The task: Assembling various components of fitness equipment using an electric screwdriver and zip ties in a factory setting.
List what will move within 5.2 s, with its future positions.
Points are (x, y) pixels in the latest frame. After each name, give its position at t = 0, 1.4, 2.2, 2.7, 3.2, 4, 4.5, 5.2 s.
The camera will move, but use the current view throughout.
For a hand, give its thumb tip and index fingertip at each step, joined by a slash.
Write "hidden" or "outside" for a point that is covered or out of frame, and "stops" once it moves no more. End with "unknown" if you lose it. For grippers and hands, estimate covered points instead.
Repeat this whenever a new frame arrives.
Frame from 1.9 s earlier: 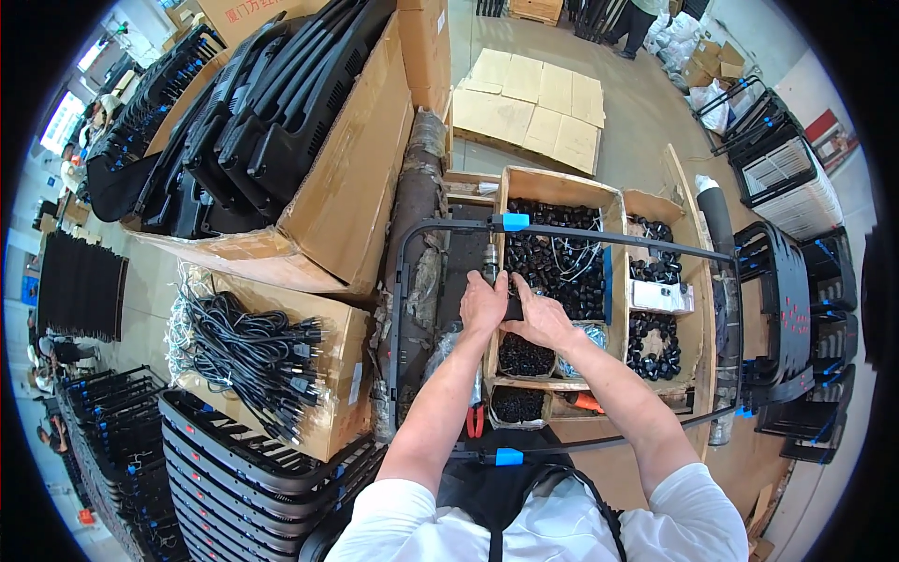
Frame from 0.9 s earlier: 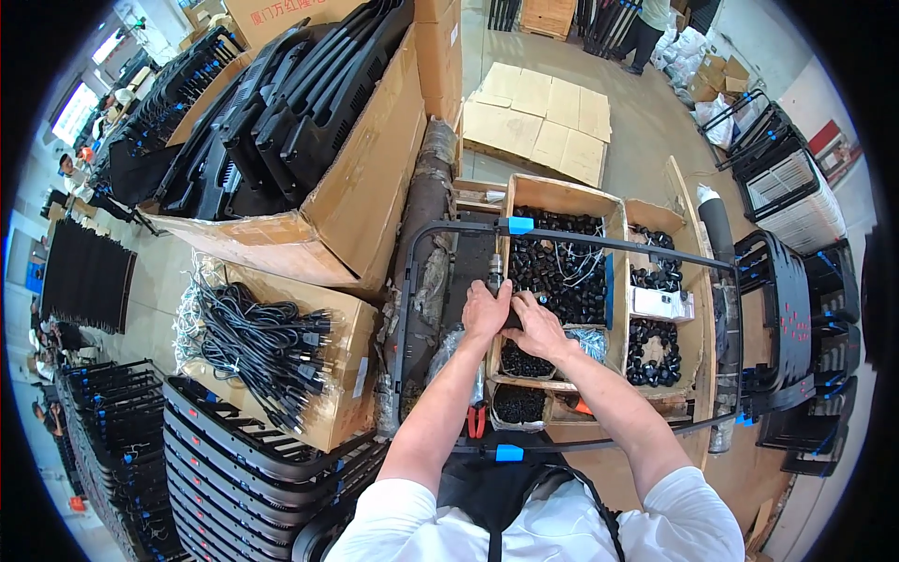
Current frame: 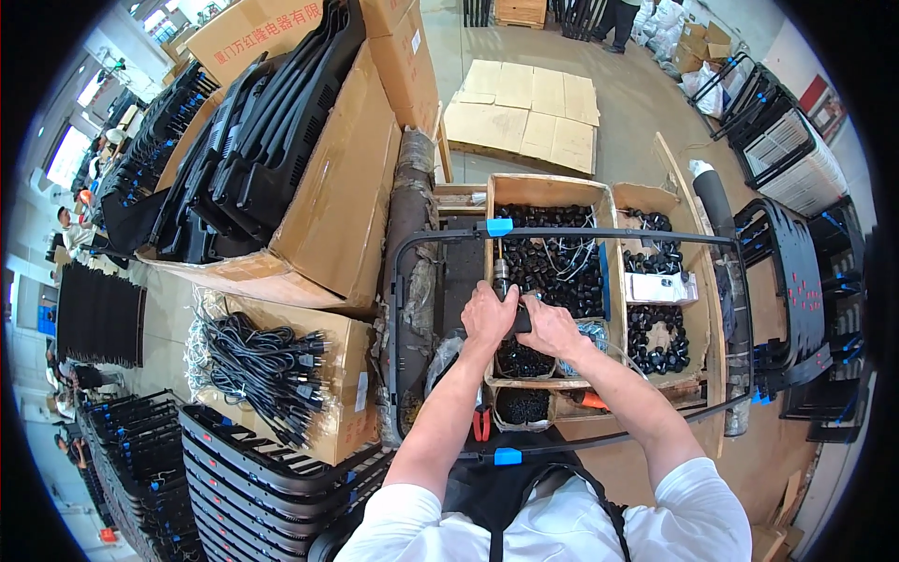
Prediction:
black pneumatic drill with metal chuck: (506, 295) (507, 285) (505, 293) (506, 331) (523, 469) (488, 483) stops
left hand: (515, 289)/(488, 293) (515, 280)/(487, 283) (513, 290)/(482, 292) (512, 323)/(486, 330) (533, 478)/(519, 467) (495, 478)/(489, 478) stops
right hand: (523, 335)/(526, 302) (520, 327)/(520, 299) (520, 334)/(519, 305) (528, 379)/(522, 345) (538, 507)/(537, 483) (505, 516)/(507, 490) stops

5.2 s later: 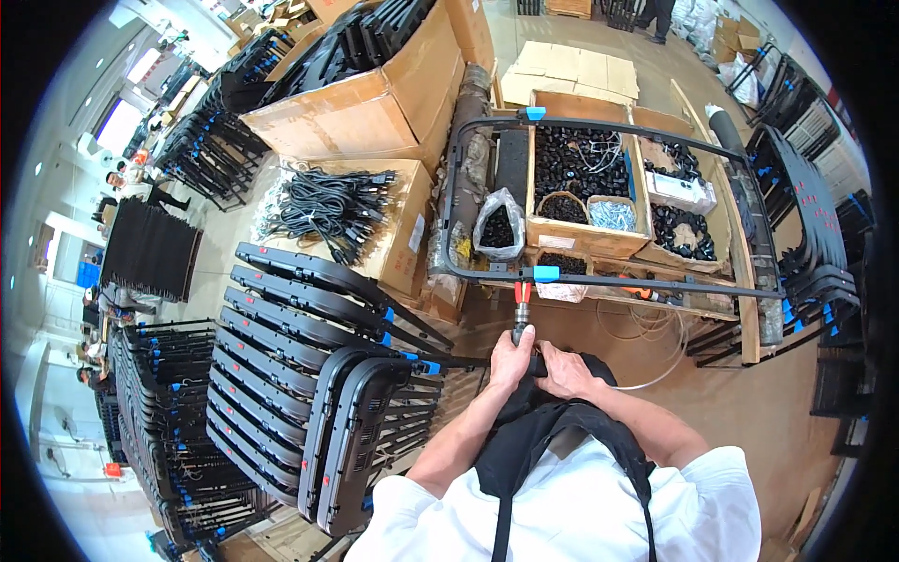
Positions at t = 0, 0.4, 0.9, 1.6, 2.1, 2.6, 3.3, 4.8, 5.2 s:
black pneumatic drill with metal chuck: (524, 334) (522, 326) (523, 320) (521, 326) (528, 337) (537, 333) (537, 328) (544, 354) (667, 318)
left hand: (530, 327)/(521, 340) (530, 316)/(519, 328) (531, 309)/(520, 320) (529, 318)/(520, 328) (536, 330)/(530, 341) (545, 325)/(538, 337) (547, 320)/(536, 332) (552, 346)/(548, 354) (575, 330)/(571, 335)
right hand: (538, 382)/(542, 349) (538, 369)/(542, 334) (539, 363)/(541, 334) (533, 371)/(537, 344) (542, 383)/(545, 352) (552, 378)/(559, 343) (554, 373)/(559, 333) (559, 398)/(563, 369) (666, 335)/(678, 323)

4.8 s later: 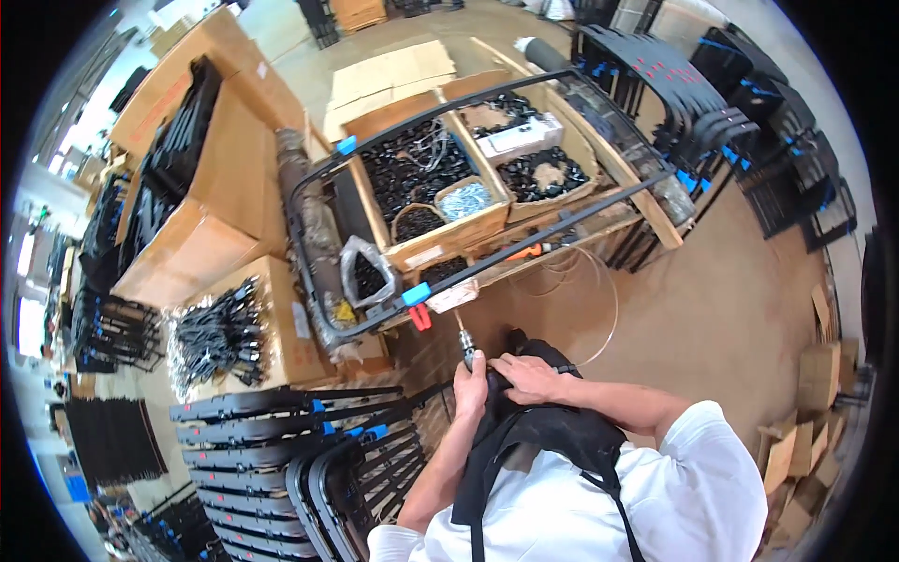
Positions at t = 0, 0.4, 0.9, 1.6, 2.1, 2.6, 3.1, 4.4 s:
black pneumatic drill with metal chuck: (473, 362) (574, 267) (584, 243) hidden hidden hidden hidden (600, 232)
bundled black power cord: hidden hidden hidden (234, 334) (189, 335) (236, 333) (226, 324) hidden
left hand: (476, 352)/(479, 359) (489, 326)/(490, 332) (315, 321)/(317, 330) (216, 299)/(213, 333) (185, 318)/(195, 323) (225, 312)/(219, 333) (213, 305)/(203, 329) (250, 244)/(249, 241)
right hand: (509, 393)/(498, 366) (582, 278)/(588, 261) (588, 241)/(593, 228) (563, 256)/(563, 253) (512, 249)/(508, 242) (516, 246)/(514, 240) (509, 257)/(508, 248) (532, 275)/(532, 267)

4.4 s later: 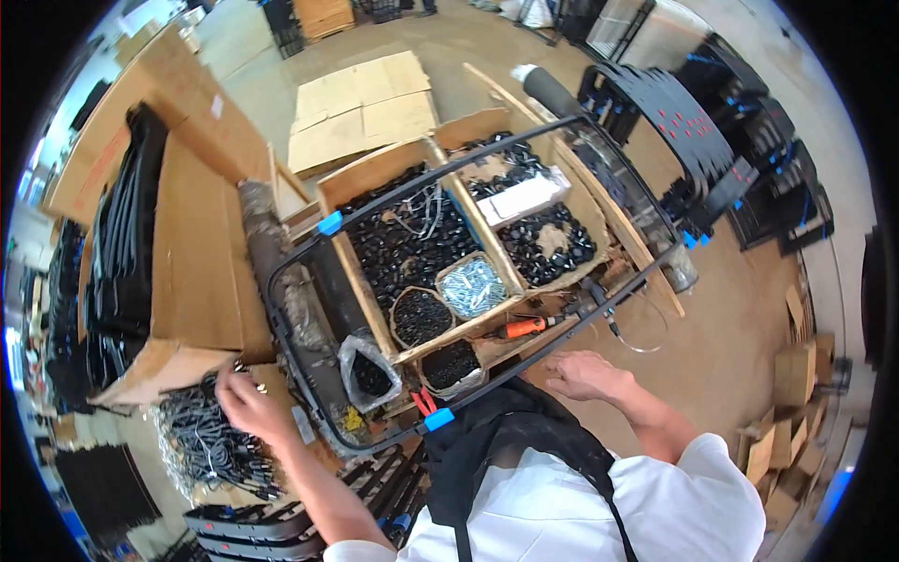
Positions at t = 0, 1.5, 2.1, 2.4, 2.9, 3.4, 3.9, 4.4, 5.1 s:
small black threaded foot knob: hidden (552, 236) (575, 228) (597, 228) (635, 228) (666, 270) (672, 275) (684, 275) (679, 259)
small black threaded foot knob: hidden hidden hidden hidden (551, 217) (567, 109) stops
left hand: (233, 375)/(229, 366) (533, 321)/(526, 313) (578, 251)/(561, 235) (595, 251)/(588, 249) (560, 216)/(559, 223) (573, 110)/(567, 107) stops
right hand: (549, 385)/(546, 369) (561, 242)/(545, 230) (575, 224)/(569, 220) (594, 235)/(594, 249) (635, 235)/(633, 222) (667, 274)/(665, 265) (675, 278)/(672, 268) (685, 277)/(685, 267) (680, 262)/(679, 251)

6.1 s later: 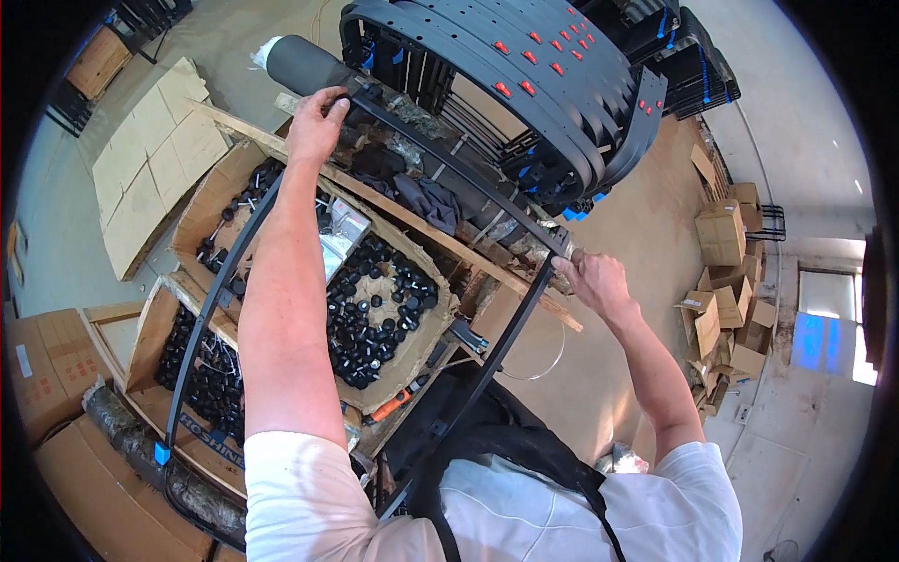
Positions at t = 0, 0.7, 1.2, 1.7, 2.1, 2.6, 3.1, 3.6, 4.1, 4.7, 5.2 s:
small black threaded foot knob: (565, 267) (567, 266) (567, 259) (569, 268) (561, 269) (558, 265) (565, 270) (563, 263) (562, 262) (543, 256) hidden
black knob with long bolt: hidden hidden hidden hidden hidden hidden hidden hidden (268, 200) (304, 236) (359, 380)
black knob with long bolt: hidden hidden hidden hidden hidden hidden hidden hidden (266, 204) (303, 243) (358, 401)
left hand: (340, 101)/(341, 89) (349, 101)/(348, 91) (346, 105)/(347, 87) (340, 106)/(306, 85) (372, 100)/(330, 66) (362, 103)/(327, 113) (366, 205)/(357, 204) (303, 183)/(284, 173) (278, 199)/(274, 194) (318, 238)/(300, 232) (367, 395)/(345, 384)
right hand: (562, 274)/(579, 262) (577, 287)/(584, 271) (572, 278)/(581, 265) (562, 264)/(583, 276) (553, 264)/(575, 274) (551, 264)/(572, 270) (555, 265)/(571, 265) (554, 265)/(570, 264) (553, 264)/(569, 262) (536, 264)/(552, 254) (357, 391)/(352, 370)

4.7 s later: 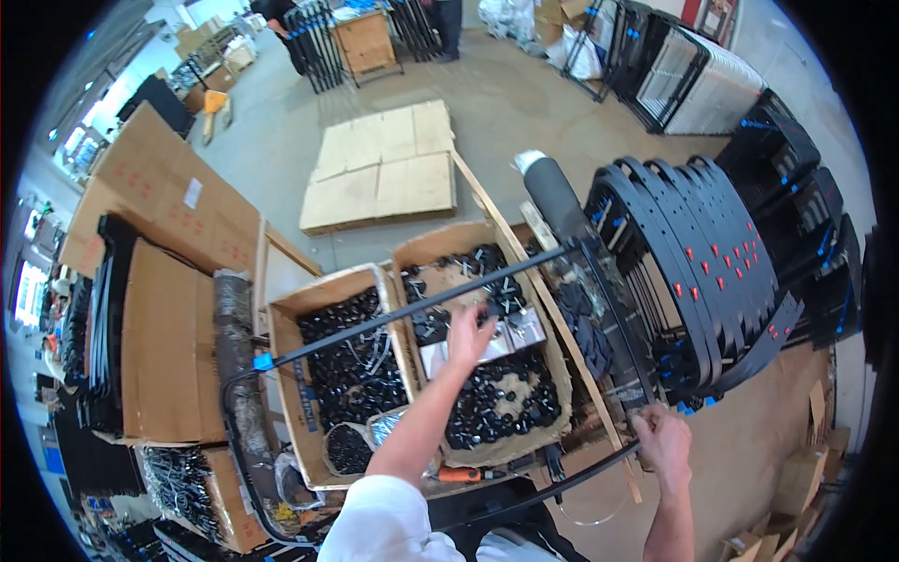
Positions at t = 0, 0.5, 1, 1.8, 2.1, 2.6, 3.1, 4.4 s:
black knob with long bolt: (483, 315) (464, 435) (418, 321) (373, 300) (372, 296) (372, 287) (379, 289) (393, 291)
black knob with long bolt: (479, 319) (452, 449) (399, 487) (417, 520) (422, 522) (463, 518) (470, 520) (478, 508)
left hand: (493, 322)/(482, 309) (461, 450)/(453, 431) (407, 496)/(395, 475) (424, 525)/(414, 511) (426, 527)/(419, 514) (470, 527)/(463, 512) (476, 527)/(479, 512) (477, 514)/(485, 502)
right hand: (636, 422)/(650, 421) (457, 441)/(463, 426) (420, 338)/(415, 317) (371, 308)/(377, 290) (373, 304)/(380, 287) (361, 290)/(375, 272) (383, 294)/(382, 282) (407, 300)/(403, 283)

